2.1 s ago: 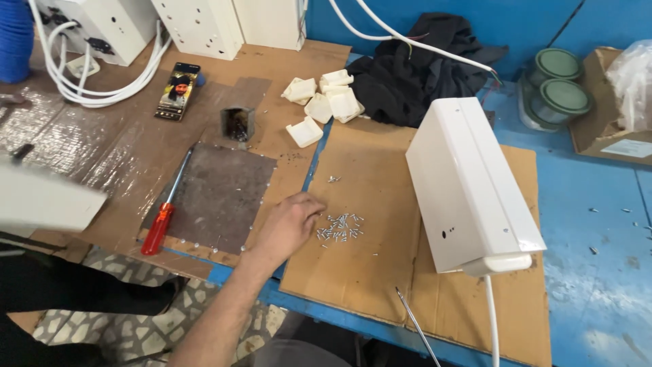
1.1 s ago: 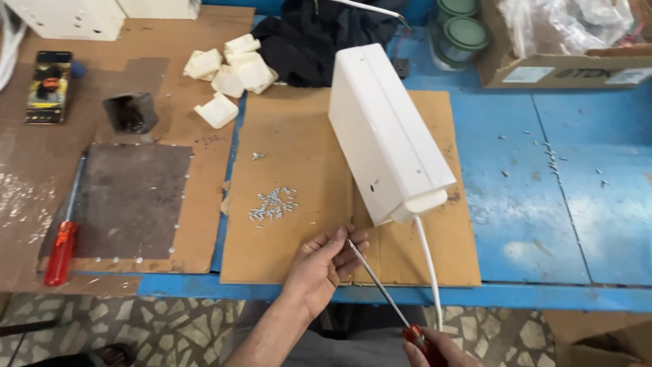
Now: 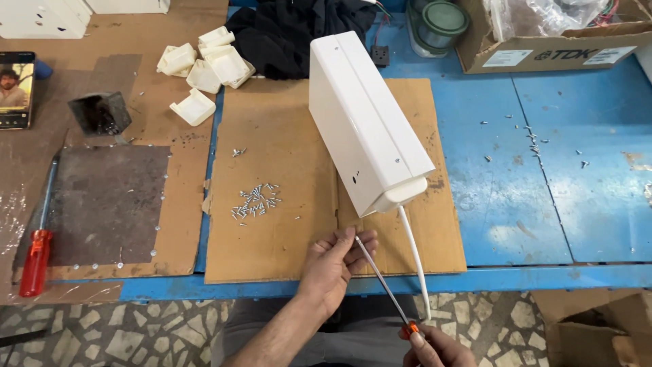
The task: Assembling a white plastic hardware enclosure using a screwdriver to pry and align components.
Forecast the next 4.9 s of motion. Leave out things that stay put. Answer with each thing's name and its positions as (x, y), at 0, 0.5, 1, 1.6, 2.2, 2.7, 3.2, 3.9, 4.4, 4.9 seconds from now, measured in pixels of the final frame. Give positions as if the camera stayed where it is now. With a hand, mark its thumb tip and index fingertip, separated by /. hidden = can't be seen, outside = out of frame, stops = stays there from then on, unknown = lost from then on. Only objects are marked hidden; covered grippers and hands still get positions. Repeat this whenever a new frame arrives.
long red-handled screwdriver: (398, 309) (424, 304) (428, 300) (458, 291) (473, 291) (484, 298) (456, 304) (437, 296) (420, 297) (417, 280)
small silver screw: (356, 236) (388, 221) hidden hidden hidden hidden hidden hidden hidden hidden
left hand: (349, 230)/(359, 234) (382, 220)/(398, 221) (376, 225)/(389, 204) (393, 241)/(399, 221) (392, 240)/(396, 212) (392, 239)/(397, 212) (391, 247)/(396, 230) (397, 251)/(403, 223) (394, 251)/(400, 224) (343, 252)/(353, 237)
right hand: (417, 335)/(411, 334) (436, 331)/(431, 329) (440, 335)/(441, 325) (470, 320)/(485, 307) (479, 322)/(486, 307) (496, 328)/(491, 327) (483, 327)/(468, 335) (457, 321)/(450, 324) (440, 317)/(436, 316) (420, 292)/(411, 290)

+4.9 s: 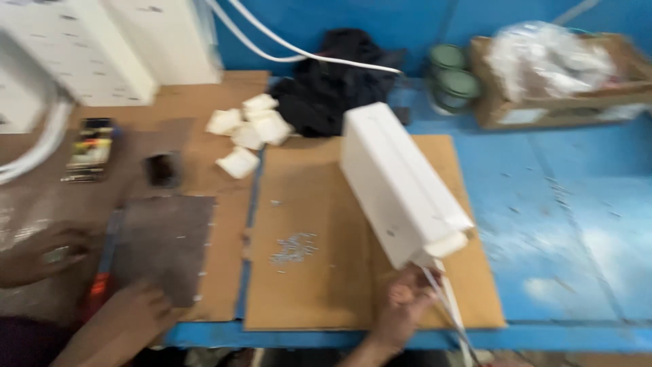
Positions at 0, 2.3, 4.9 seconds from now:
white box enclosure with cable: (402, 185) (410, 188) (422, 184)
long red-handled screwdriver: (464, 342) hidden (483, 343)
left hand: (387, 303)/(397, 288) (441, 306)/(446, 279) (366, 266)/(374, 251)

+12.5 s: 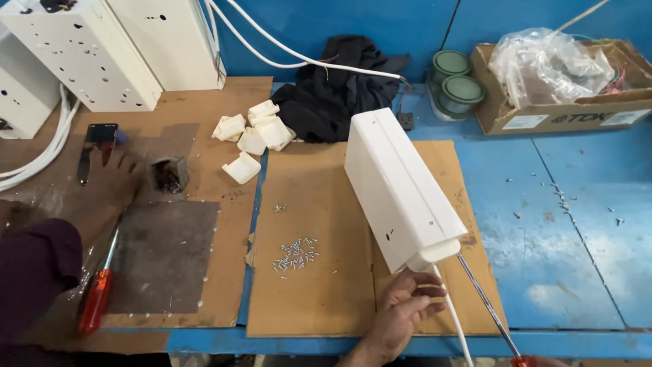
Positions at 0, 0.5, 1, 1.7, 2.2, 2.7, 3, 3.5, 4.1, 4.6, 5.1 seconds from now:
long red-handled screwdriver: hidden hidden (505, 348) (506, 343) (477, 351) (451, 358) (461, 354) (457, 354) (449, 350) (518, 318) (500, 282)
left hand: (425, 299)/(431, 274) (430, 298)/(435, 275) (429, 267)/(434, 264) (417, 263)/(425, 262) (385, 273)/(402, 269) (394, 273)/(415, 265) (403, 274)/(416, 268) (407, 276)/(418, 275) (406, 276)/(417, 273) (414, 284)/(431, 277) (380, 286)/(388, 277)

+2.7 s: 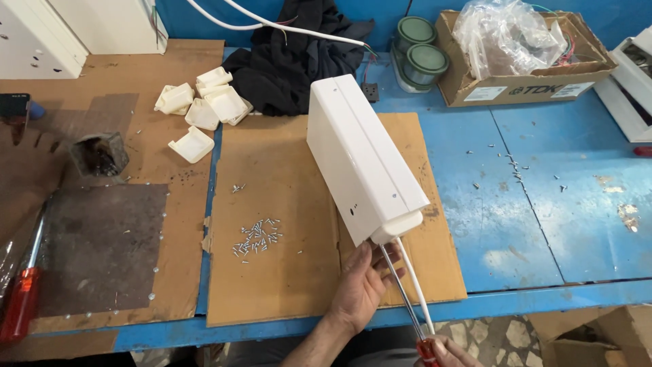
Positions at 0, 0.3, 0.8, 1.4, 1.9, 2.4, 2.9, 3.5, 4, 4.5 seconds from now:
long red-handled screwdriver: (416, 322) (425, 319) (422, 318) (415, 316) (478, 282) (463, 250) stops
left hand: (363, 247)/(384, 238) (372, 247)/(385, 240) (376, 250)/(387, 248) (375, 249)/(386, 246) (384, 257)/(400, 249) (350, 261)/(358, 251) (363, 257)/(356, 242) (388, 210)/(354, 173) (343, 279)/(325, 252) (342, 274)/(334, 255)
right hand: (444, 343)/(429, 340) (431, 338)/(448, 331) (430, 338)/(427, 333) (436, 340)/(427, 336) (480, 313)/(494, 301) (381, 264)/(410, 230) (412, 226)/(395, 247) (413, 227)/(394, 247) (364, 249)/(416, 205) (362, 225)/(402, 200)

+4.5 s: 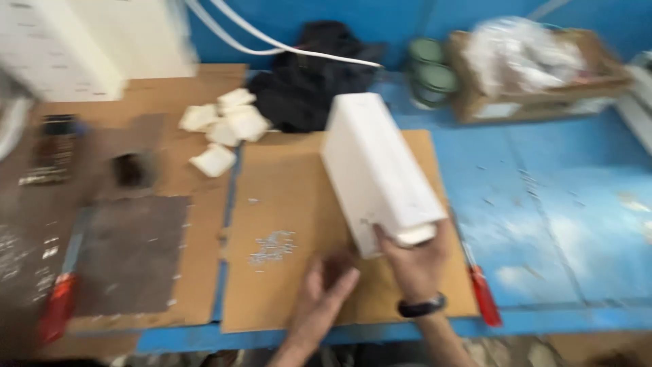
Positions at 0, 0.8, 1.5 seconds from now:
left hand: (358, 278)/(351, 260) (379, 284)/(362, 254) (375, 279)/(361, 255)
right hand: (378, 229)/(417, 205) (567, 195)/(608, 203) (489, 198)/(532, 180)

